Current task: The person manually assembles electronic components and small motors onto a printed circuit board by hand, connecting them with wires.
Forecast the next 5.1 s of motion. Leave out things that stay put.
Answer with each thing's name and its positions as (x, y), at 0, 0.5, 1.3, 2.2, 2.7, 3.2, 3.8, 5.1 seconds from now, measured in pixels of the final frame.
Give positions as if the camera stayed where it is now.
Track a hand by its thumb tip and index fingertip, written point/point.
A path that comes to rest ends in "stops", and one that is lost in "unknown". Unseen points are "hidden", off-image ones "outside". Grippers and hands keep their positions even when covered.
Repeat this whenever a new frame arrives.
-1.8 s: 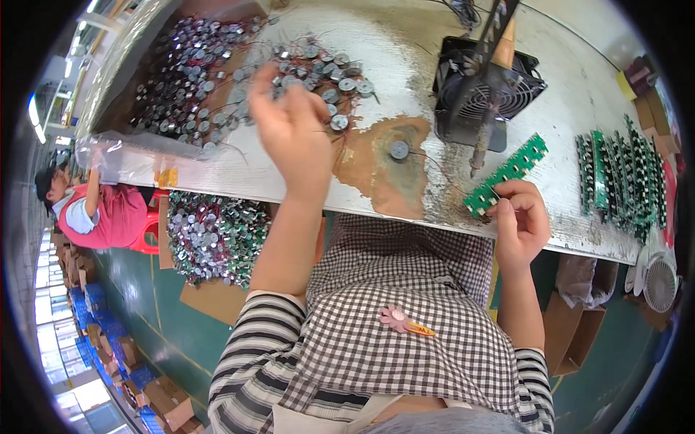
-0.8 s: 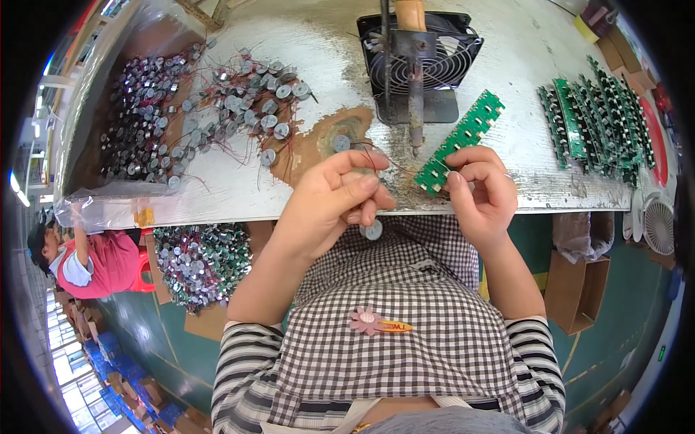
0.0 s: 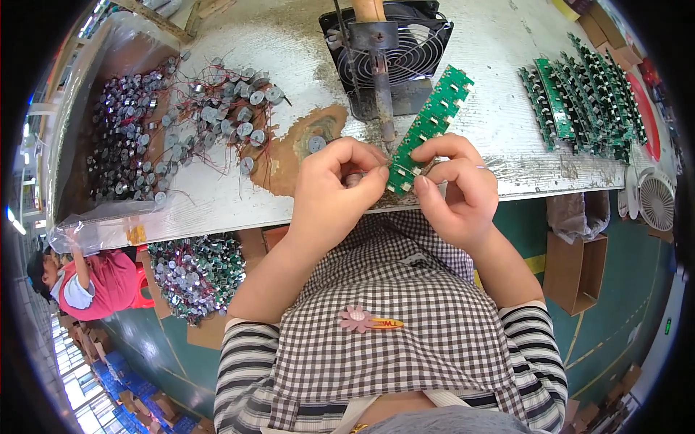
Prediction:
green circuit board strip: (430, 128) (429, 129) (427, 130) (425, 134) (428, 151) (421, 152) stops
thin solder wire: (414, 174) (410, 176) (408, 174) (403, 173) (435, 155) (427, 154) (403, 172) (406, 183)
small round motor with wires: (354, 180) (356, 183) (356, 184) (353, 183) (344, 164) (334, 144) stops
left hand: (385, 173)/(377, 175) (384, 171)/(376, 173) (384, 171)/(376, 170) (381, 166)/(373, 167) (318, 134)/(303, 116) (255, 124)/(253, 121) (356, 171)/(358, 167) (378, 167)/(372, 170)
right hand: (418, 176)/(432, 180) (414, 177)/(427, 181) (412, 177)/(426, 180) (409, 181)/(418, 182) (443, 164)/(444, 165) (432, 160)/(435, 165) (412, 178)/(417, 178) (413, 183)/(421, 182)

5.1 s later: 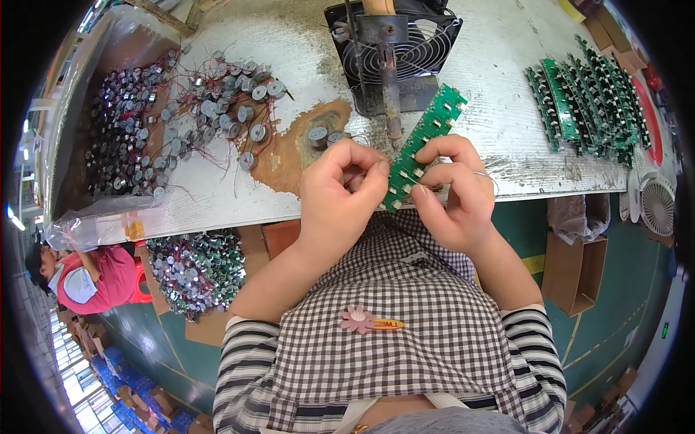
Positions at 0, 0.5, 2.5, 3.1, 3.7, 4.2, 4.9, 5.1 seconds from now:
green circuit board strip: (424, 146) (421, 139) (403, 163) (409, 150) (408, 163) (405, 164) (406, 177) (406, 177)
thin solder wire: (412, 181) (407, 161) (405, 172) (405, 161) (408, 173) (402, 171) (430, 156) (430, 155)
small round motor with wires: (354, 182) (355, 172) (318, 150) hidden hidden hidden hidden hidden
small round motor with wires: hidden hidden (339, 187) (352, 165) (355, 174) (355, 174) (339, 160) (339, 160)
left hand: (383, 165)/(377, 167) (386, 155)/(380, 157) (371, 171)/(370, 173) (385, 162)/(381, 167) (387, 167)/(381, 169) (385, 168)/(379, 170) (236, 151)/(229, 155) (227, 147)/(220, 149)
right hand: (418, 182)/(427, 181) (414, 165)/(423, 166) (413, 180)/(419, 177) (412, 167)/(421, 166) (415, 180)/(423, 180) (408, 181)/(414, 175) (437, 159)/(440, 161) (437, 158)/(439, 160)

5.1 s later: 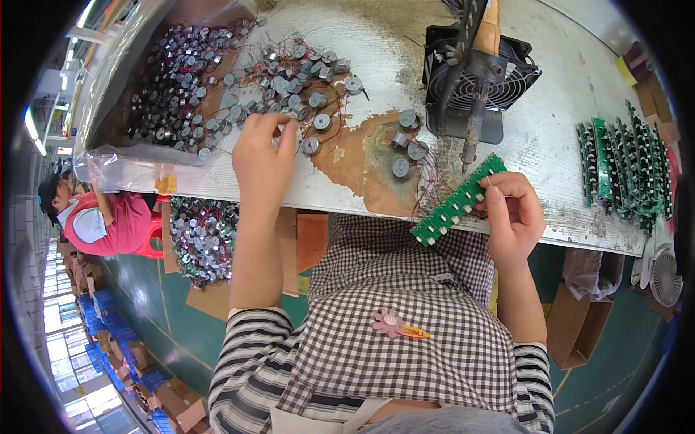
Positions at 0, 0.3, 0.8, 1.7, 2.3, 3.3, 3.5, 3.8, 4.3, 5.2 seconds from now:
green circuit board strip: (459, 200) (460, 201) (459, 202) (462, 196) (457, 197) (462, 200) (458, 200) (460, 197) (464, 207) (452, 212)
thin solder wire: (485, 184) (488, 182) (485, 183) (478, 185) (463, 195) (475, 201) (465, 195) (465, 185) hidden hidden
small round motor with wires: hidden hidden hidden hidden (403, 194) (416, 195) (414, 190) (415, 187) (402, 189) (375, 192)
left hand: (292, 126)/(284, 126) (287, 126)/(304, 110) (313, 87)/(311, 78) (364, 130)/(365, 114) (442, 184)/(436, 180) (450, 186)/(445, 183) (448, 180)/(443, 181) (450, 175)/(443, 175) (457, 191)/(450, 189) (302, 66)/(296, 70)
right hand: (491, 189)/(493, 191) (490, 188)/(492, 192) (490, 188)/(492, 192) (477, 195)/(485, 197) (469, 205)/(477, 204) (474, 207)/(484, 203) (469, 202)/(477, 203) (469, 194)/(476, 193) (484, 191)/(491, 193) (479, 188)/(485, 191)

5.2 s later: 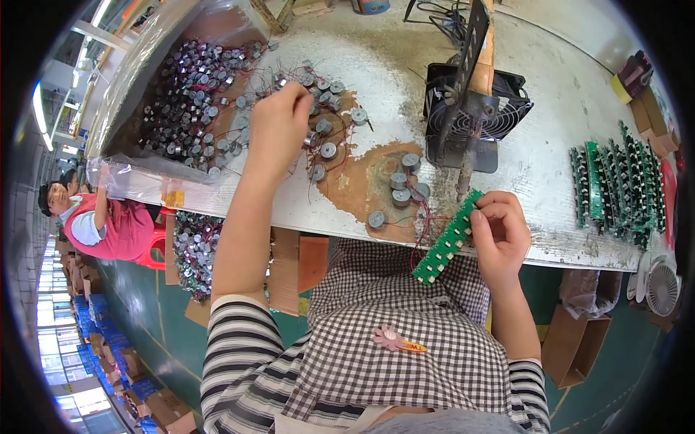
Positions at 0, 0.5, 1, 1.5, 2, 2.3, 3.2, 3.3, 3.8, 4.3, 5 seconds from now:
green circuit board strip: (448, 238) (448, 233) (446, 237) (449, 232) (447, 237) (445, 237) (447, 240) (446, 240) (450, 238) (450, 241) (437, 246)
thin solder wire: hidden hidden (470, 226) (461, 211) (465, 225) (460, 212) (476, 212) stops
small round motor with wires: hidden (396, 247) hidden hidden hidden hidden (372, 200) (372, 200) (372, 200) (372, 200) hidden
small round motor with wires: (358, 116) (358, 116) (358, 116) (358, 116) (358, 116) (358, 116) (358, 116) (358, 116) (358, 116) (356, 119) (349, 226)
left hand: (311, 96)/(305, 99) (393, 207)/(396, 208) (442, 217)/(438, 218) (448, 209)/(444, 207) (446, 210)/(440, 211) (446, 212)/(441, 209) (338, 125)/(333, 114) (356, 127)/(343, 123) (346, 136)/(337, 131) (369, 118)/(358, 111) (366, 193)/(370, 189)
right hand: (474, 215)/(479, 217) (470, 217)/(475, 220) (467, 231)/(476, 231) (465, 220)/(471, 218) (466, 227)/(474, 226) (464, 220)/(471, 219) (477, 220)/(482, 220) (475, 218)/(481, 219) (474, 217)/(479, 220) (476, 218)/(481, 220) (477, 224)/(479, 220)

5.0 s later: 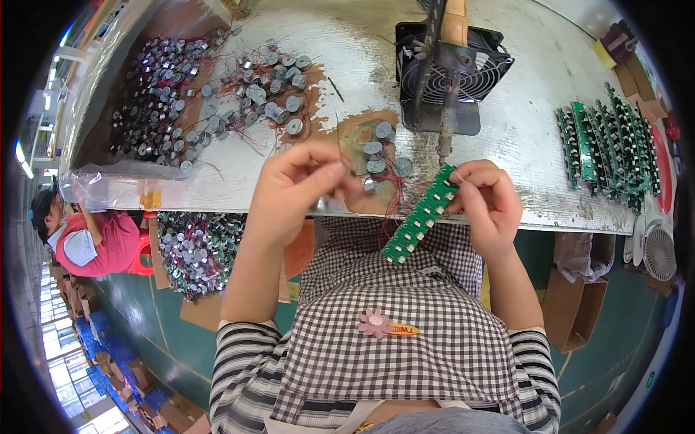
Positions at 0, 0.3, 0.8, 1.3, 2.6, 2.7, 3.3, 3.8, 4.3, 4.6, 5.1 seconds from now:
green circuit board strip: (421, 215) (418, 212) (423, 212) (424, 209) (419, 218) (424, 215) (347, 200) (334, 179) (345, 197) (348, 189) (338, 192)
thin solder wire: (459, 178) (447, 183) (443, 186) (442, 173) (445, 181) (455, 176) hidden hidden hidden hidden hidden
left hand: (338, 164)/(342, 160) (410, 184)/(409, 184) (424, 174)/(418, 178) (426, 165)/(418, 169) (413, 176)/(407, 160) (364, 153)/(365, 120) (300, 160)/(313, 158) (314, 179)/(331, 182) (317, 173)/(335, 168) (341, 179)/(359, 181) (323, 185)/(342, 178)
right hand: (463, 188)/(464, 184) (447, 194)/(456, 192) (446, 196)/(452, 195) (445, 184)/(454, 183) (447, 191)/(454, 190) (454, 185)/(461, 185) (433, 247)/(429, 234) (349, 211)/(351, 209) (356, 207)/(359, 198) (333, 230)/(344, 233) (340, 225)/(345, 216)

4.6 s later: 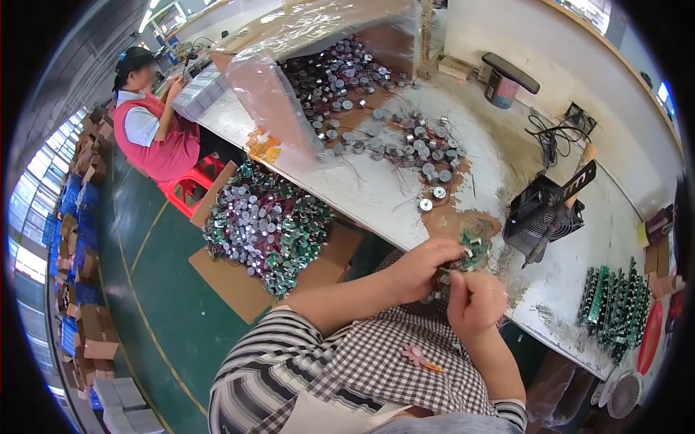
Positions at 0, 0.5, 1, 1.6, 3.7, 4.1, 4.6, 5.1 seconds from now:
green circuit board strip: (467, 253) (458, 252) (464, 253) (233, 192) hidden hidden hidden hidden
green circuit board strip: hidden hidden hidden hidden (613, 295) (535, 299) (523, 288) (525, 286)
left hand: (458, 245)/(466, 253) (446, 242)/(458, 244) (455, 248)/(461, 262) (242, 193)/(246, 193) (491, 312)/(486, 320) (515, 304)/(507, 317) (501, 318)/(492, 311) (440, 183)/(453, 180)
right hand: (452, 271)/(460, 276) (454, 271)/(458, 268) (467, 274)/(470, 276) (464, 281)/(462, 277) (593, 319)/(594, 318) (513, 323)/(520, 320) (506, 316)/(509, 315) (526, 310)/(523, 312)

